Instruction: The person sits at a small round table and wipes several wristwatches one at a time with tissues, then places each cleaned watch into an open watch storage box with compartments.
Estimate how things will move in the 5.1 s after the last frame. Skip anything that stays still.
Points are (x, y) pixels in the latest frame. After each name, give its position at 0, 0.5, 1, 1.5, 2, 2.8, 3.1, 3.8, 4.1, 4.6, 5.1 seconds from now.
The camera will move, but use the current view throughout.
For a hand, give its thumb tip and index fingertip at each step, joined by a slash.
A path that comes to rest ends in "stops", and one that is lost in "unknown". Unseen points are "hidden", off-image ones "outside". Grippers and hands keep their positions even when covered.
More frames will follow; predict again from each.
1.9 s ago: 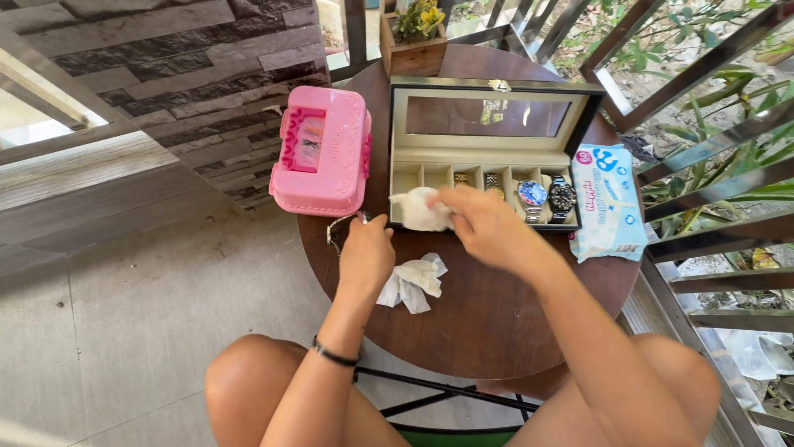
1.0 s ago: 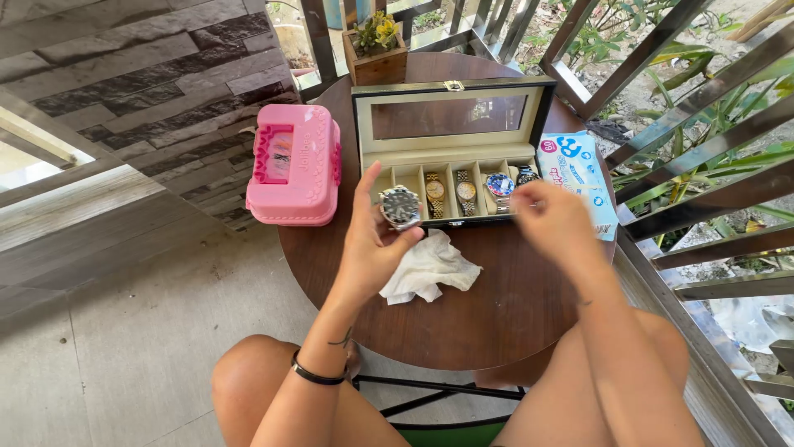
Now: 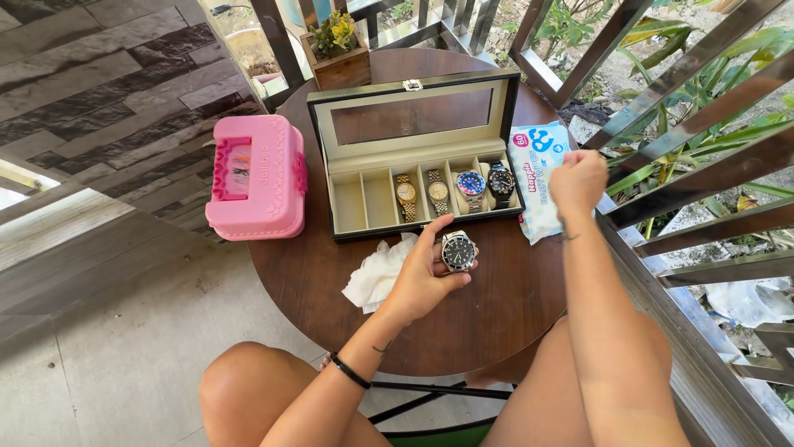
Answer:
silver watch with black dial: (458, 252) (438, 244) (460, 252) (441, 240) (412, 221) (421, 229) (427, 226) (424, 231) (426, 230) (419, 234) (418, 234)
fresh white wipe: hidden hidden hidden (588, 117) (482, 194) (448, 213) (502, 207) (422, 244) (418, 243) (429, 253) (426, 254)
left hand: (467, 278)/(452, 216) (449, 268)/(437, 218) (471, 281)/(465, 225) (455, 267)/(441, 211) (428, 245)/(403, 192) (433, 254)/(419, 204) (437, 255)/(422, 201) (430, 263)/(416, 206) (426, 268)/(419, 210) (425, 264)/(413, 206) (421, 259)/(411, 203)
right hand: (569, 153)/(570, 157) (549, 192)/(554, 190) (546, 167)/(547, 173) (659, 99)/(665, 105) (512, 187)/(514, 177) (452, 220)/(441, 205) (479, 198)/(486, 186) (440, 263)/(427, 244) (439, 264)/(423, 247) (451, 271)/(424, 256) (444, 265)/(424, 252)

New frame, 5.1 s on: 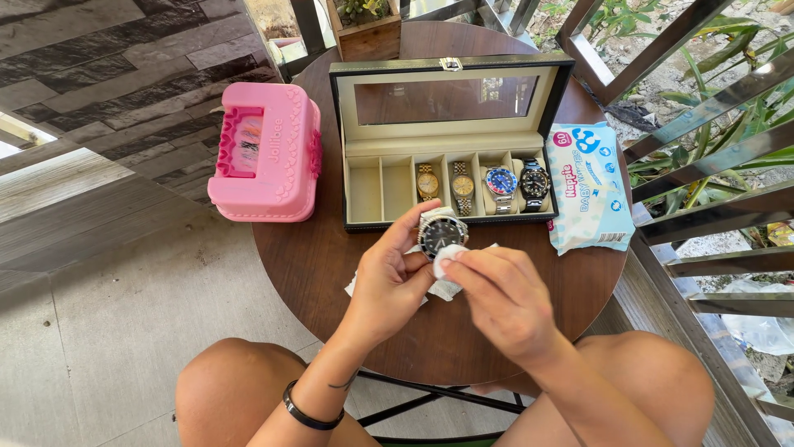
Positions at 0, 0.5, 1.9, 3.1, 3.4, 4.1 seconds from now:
silver watch with black dial: (442, 236) (452, 248) (449, 259) (459, 248) (451, 246) (422, 257)
fresh white wipe: (449, 260) (459, 223) (450, 232) (466, 216) (512, 217) (439, 234)
left hand: (442, 263)/(436, 201) (456, 276)/(449, 216) (454, 275)/(450, 214) (451, 274)/(423, 194) (450, 275)/(422, 191) (447, 275)/(433, 193)
right hand: (466, 272)/(449, 258) (464, 242)/(466, 227) (471, 263)/(456, 245) (472, 219)/(468, 211) (519, 207)/(525, 201) (435, 268)/(428, 254)

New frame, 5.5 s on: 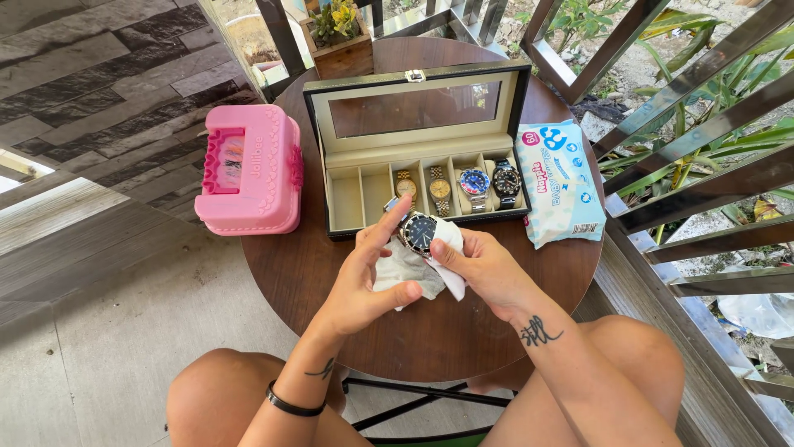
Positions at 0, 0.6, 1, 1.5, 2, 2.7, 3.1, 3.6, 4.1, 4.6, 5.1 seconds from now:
silver watch with black dial: (418, 231) (417, 225) (423, 223) (423, 266) (414, 236) (445, 258) (450, 252) (457, 251) (459, 259) (453, 261) (437, 240)
fresh white wipe: (447, 253) (443, 253) (455, 246) (468, 212) (448, 231) (442, 230) (449, 222) (459, 221) (482, 227) (478, 230) (437, 260)
left hand: (422, 297)/(403, 200) (387, 244)/(409, 197) (386, 239)/(403, 194) (445, 289)/(429, 260) (418, 252)/(406, 206) (447, 278)/(412, 211) (460, 276)/(414, 214) (456, 280)/(436, 237) (454, 282)/(433, 240) (449, 280)/(425, 241) (433, 287)/(435, 223)
right hand: (431, 243)/(417, 247) (437, 257)/(426, 253) (446, 244)/(438, 250) (463, 216)/(453, 216) (482, 220)/(443, 213) (454, 214)/(430, 227) (459, 207)/(440, 219) (465, 207)/(452, 226) (483, 220)/(466, 221) (469, 237)/(466, 217) (436, 277)/(423, 245)

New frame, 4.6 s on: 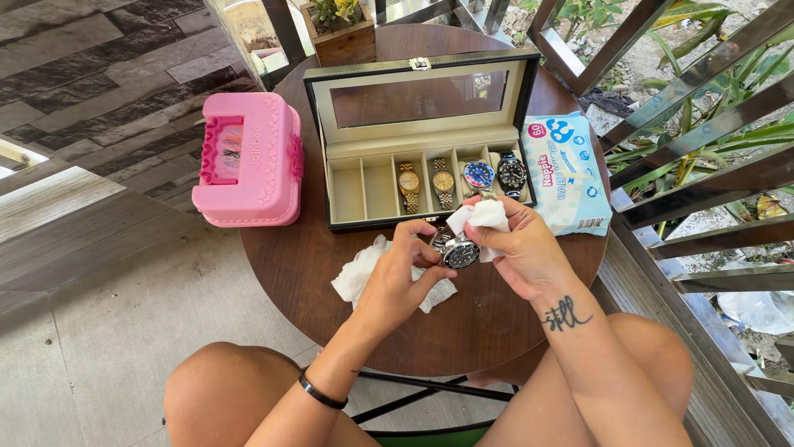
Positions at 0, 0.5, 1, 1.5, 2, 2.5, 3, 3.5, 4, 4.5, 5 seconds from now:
silver watch with black dial: (458, 252) (442, 230) (442, 230) (409, 229) (399, 226) (412, 226) (445, 219) (441, 214) (437, 217) (432, 239) (427, 219)
fresh white wipe: (484, 221) (442, 250) (446, 247) (439, 242) (416, 268) (424, 263) (444, 240) (438, 238) (436, 244) (490, 212) (448, 230)
left hand: (453, 271)/(430, 230) (438, 278)/(440, 213) (444, 280)/(440, 212) (397, 231)/(417, 194) (386, 206)/(408, 181) (399, 213)/(414, 188) (457, 287)/(425, 196) (448, 272)/(440, 218) (451, 285)/(439, 216) (444, 277)/(445, 221) (435, 262)/(439, 218)
right hand: (475, 227)/(472, 207) (441, 268)/(427, 235) (440, 256)/(433, 241) (425, 249)/(412, 244) (415, 263)/(399, 272) (425, 243)/(414, 262) (449, 225)/(434, 228) (434, 241)/(425, 230) (435, 236)/(426, 236) (494, 196)/(483, 190) (438, 241)/(437, 214)

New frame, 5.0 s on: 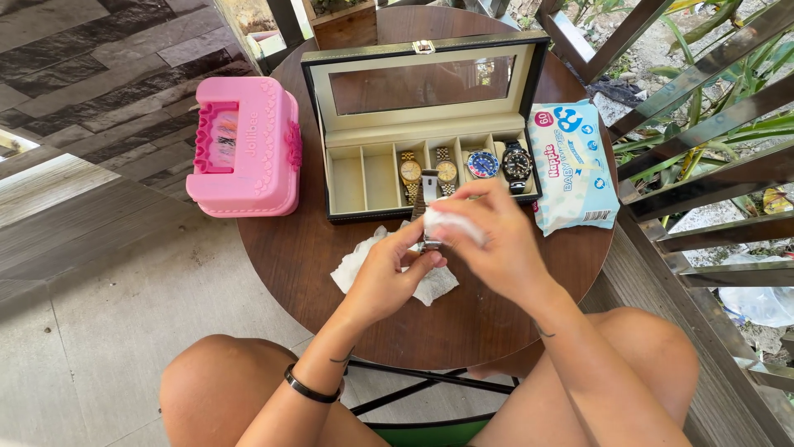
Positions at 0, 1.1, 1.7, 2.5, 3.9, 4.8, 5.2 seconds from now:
fresh white wipe: (452, 225) (453, 237) (447, 247) (451, 237) (501, 205) (459, 249) (463, 241)
left hand: (438, 257)/(442, 212) (439, 253)/(441, 200) (445, 260)/(448, 213) (442, 262)/(434, 209) (442, 258)/(436, 201) (426, 252)/(411, 186) (427, 254)/(415, 183)
right hand: (441, 235)/(440, 209) (438, 244)/(434, 226) (453, 254)/(439, 240) (453, 246)/(441, 223) (483, 192)/(497, 184) (436, 244)/(439, 232) (448, 239)/(445, 225)

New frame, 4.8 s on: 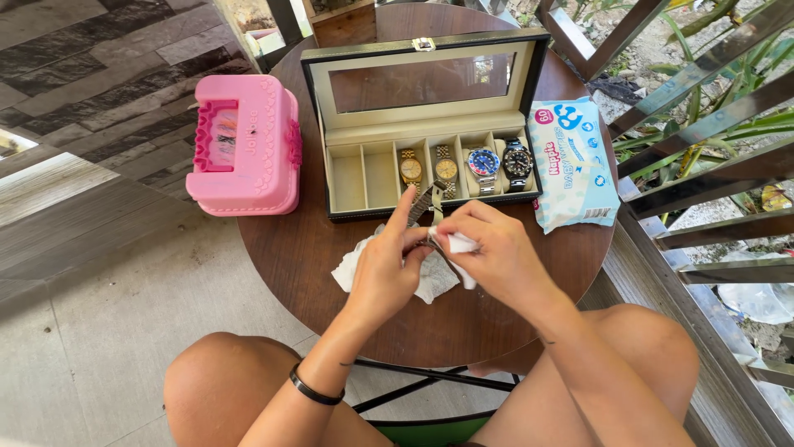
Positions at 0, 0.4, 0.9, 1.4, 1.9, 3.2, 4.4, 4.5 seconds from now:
silver watch with black dial: (431, 217) (433, 219) (430, 222) (419, 216) (444, 230) (442, 222) (450, 222) (440, 222)
fresh white wipe: (459, 247) (462, 238) (457, 239) (487, 239) (447, 218) (458, 215) (447, 229) (446, 238)
left hand: (425, 250)/(409, 184) (427, 252)/(414, 181) (423, 254)/(412, 180) (417, 243)/(395, 175) (437, 261)/(424, 184) (436, 259)/(404, 179) (393, 206)/(443, 222) (387, 199)/(452, 224)
right hand: (436, 242)/(439, 230) (447, 237)/(445, 222) (445, 239)/(442, 223) (474, 241)/(464, 232) (453, 198)/(439, 202) (480, 199)/(463, 198) (444, 229)/(433, 225) (444, 221)/(434, 241)

